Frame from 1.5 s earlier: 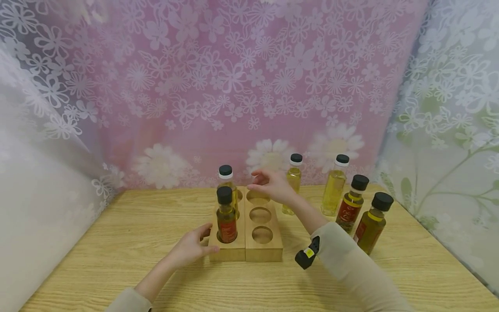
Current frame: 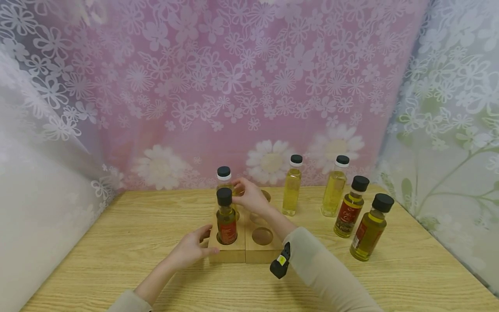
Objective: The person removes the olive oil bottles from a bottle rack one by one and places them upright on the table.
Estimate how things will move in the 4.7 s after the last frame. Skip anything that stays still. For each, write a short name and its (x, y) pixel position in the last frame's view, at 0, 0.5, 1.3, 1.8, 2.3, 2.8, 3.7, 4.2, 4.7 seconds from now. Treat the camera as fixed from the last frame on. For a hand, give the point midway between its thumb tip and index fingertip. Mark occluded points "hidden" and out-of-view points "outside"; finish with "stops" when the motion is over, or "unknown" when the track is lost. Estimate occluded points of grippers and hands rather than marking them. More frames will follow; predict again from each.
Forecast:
pale yellow oil bottle with white collar: (227, 193) (226, 193) (239, 185) (258, 176) (281, 177) (293, 184) (296, 199) stops
right hand: (234, 190) (233, 189) (245, 175) (265, 168) (289, 168) (300, 174) (303, 188) (305, 191) (307, 191)

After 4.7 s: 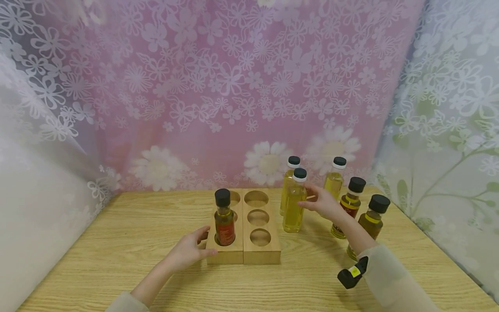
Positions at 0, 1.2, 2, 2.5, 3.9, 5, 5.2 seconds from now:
dark olive oil bottle with red label: (225, 221) (225, 221) (225, 221) (224, 220) (247, 197) (301, 209) (303, 216)
right hand: (304, 192) (273, 194) (238, 205) (227, 217) (253, 190) (308, 201) (310, 207)

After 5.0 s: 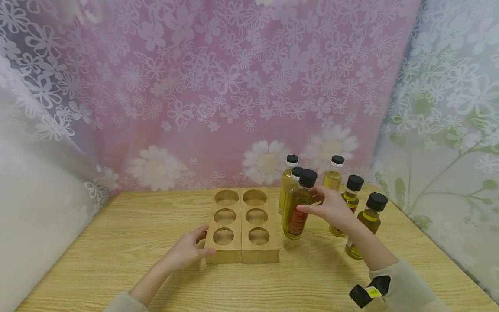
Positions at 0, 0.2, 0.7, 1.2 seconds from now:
dark olive oil bottle with red label: (299, 208) (302, 215) (302, 223) (303, 224)
right hand: (306, 200) (308, 206) (308, 213) (308, 216)

